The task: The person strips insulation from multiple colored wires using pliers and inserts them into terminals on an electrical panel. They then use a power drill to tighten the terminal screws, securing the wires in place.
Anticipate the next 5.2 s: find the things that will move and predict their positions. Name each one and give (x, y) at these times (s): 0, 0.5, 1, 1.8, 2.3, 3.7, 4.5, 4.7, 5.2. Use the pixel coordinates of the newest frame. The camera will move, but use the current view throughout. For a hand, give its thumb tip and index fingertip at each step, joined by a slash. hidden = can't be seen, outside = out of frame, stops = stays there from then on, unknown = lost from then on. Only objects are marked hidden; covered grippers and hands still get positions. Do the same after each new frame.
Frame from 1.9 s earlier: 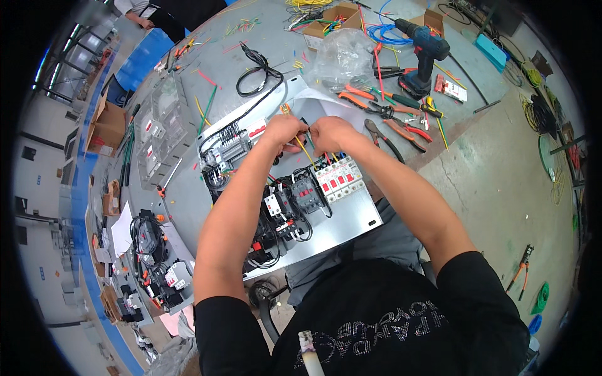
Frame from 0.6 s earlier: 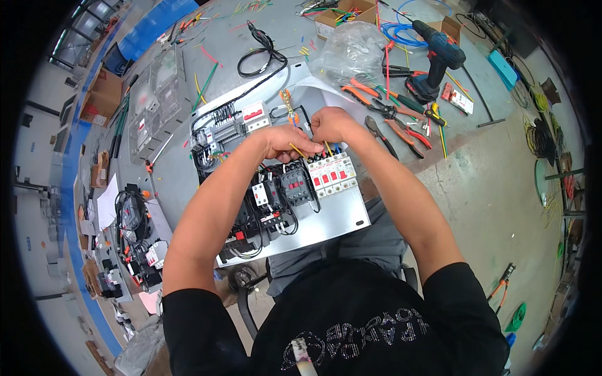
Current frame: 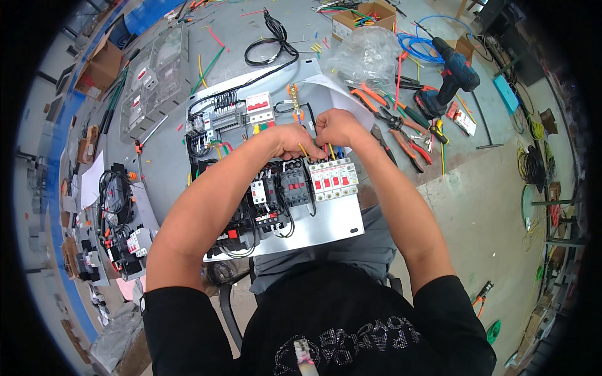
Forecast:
blue and black cordless drill: (451, 77) (451, 77) (451, 77) (451, 77) (451, 77) (451, 77) (451, 77) (451, 77) (465, 60)
left hand: (327, 157)/(311, 157) (329, 160)/(311, 158) (302, 144)/(306, 141) (312, 140)/(309, 145) (309, 157)/(310, 154) (305, 156)/(307, 153) (301, 143)/(296, 143) (329, 135)/(326, 130) (337, 137)/(336, 132)
right hand: (320, 145)/(325, 137) (321, 145)/(325, 136) (318, 150)/(316, 134) (313, 147)/(314, 138) (312, 142)/(309, 132) (309, 142)/(309, 132) (387, 142)/(392, 131) (451, 100)/(462, 97) (460, 54)/(459, 50)

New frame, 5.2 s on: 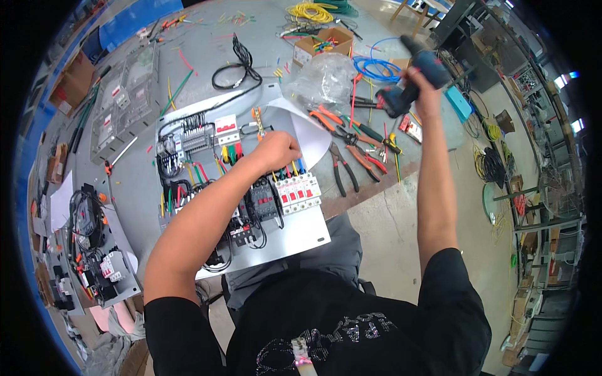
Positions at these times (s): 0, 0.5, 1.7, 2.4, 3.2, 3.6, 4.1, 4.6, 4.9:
blue and black cordless drill: (417, 77) (365, 159) (347, 148) (339, 149) (343, 154) (330, 155) (331, 156) (347, 143) (335, 158)
left hand: (299, 155)/(298, 151) (301, 157)/(301, 154) (298, 159)/(296, 158) (293, 160)/(295, 159) (298, 162)/(294, 157) (298, 163)/(294, 158) (299, 163)/(296, 158) (286, 159)/(281, 154) (288, 162)/(282, 159)
right hand: (412, 72)/(412, 68) (385, 184)/(377, 159) (372, 167)/(366, 148) (367, 170)/(345, 148) (374, 174)/(349, 147) (365, 173)/(334, 149) (366, 174)/(336, 146) (371, 165)/(361, 147) (364, 182)/(338, 151)

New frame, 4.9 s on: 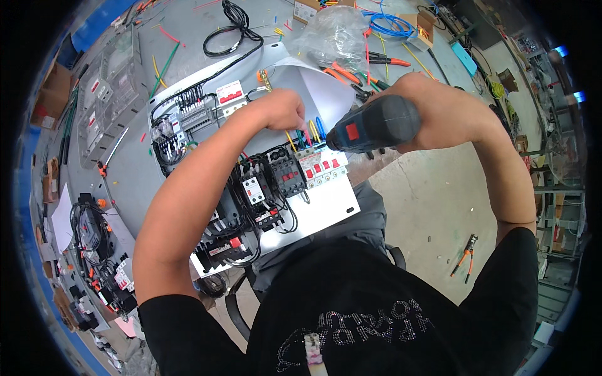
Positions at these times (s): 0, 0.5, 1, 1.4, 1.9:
blue and black cordless drill: (376, 124) (370, 130) (362, 130) (370, 120) (366, 126)
right hand: (404, 149)/(372, 114) (398, 150)/(357, 113) (392, 143)/(355, 114) (402, 137)/(372, 108) (395, 149)/(359, 115)

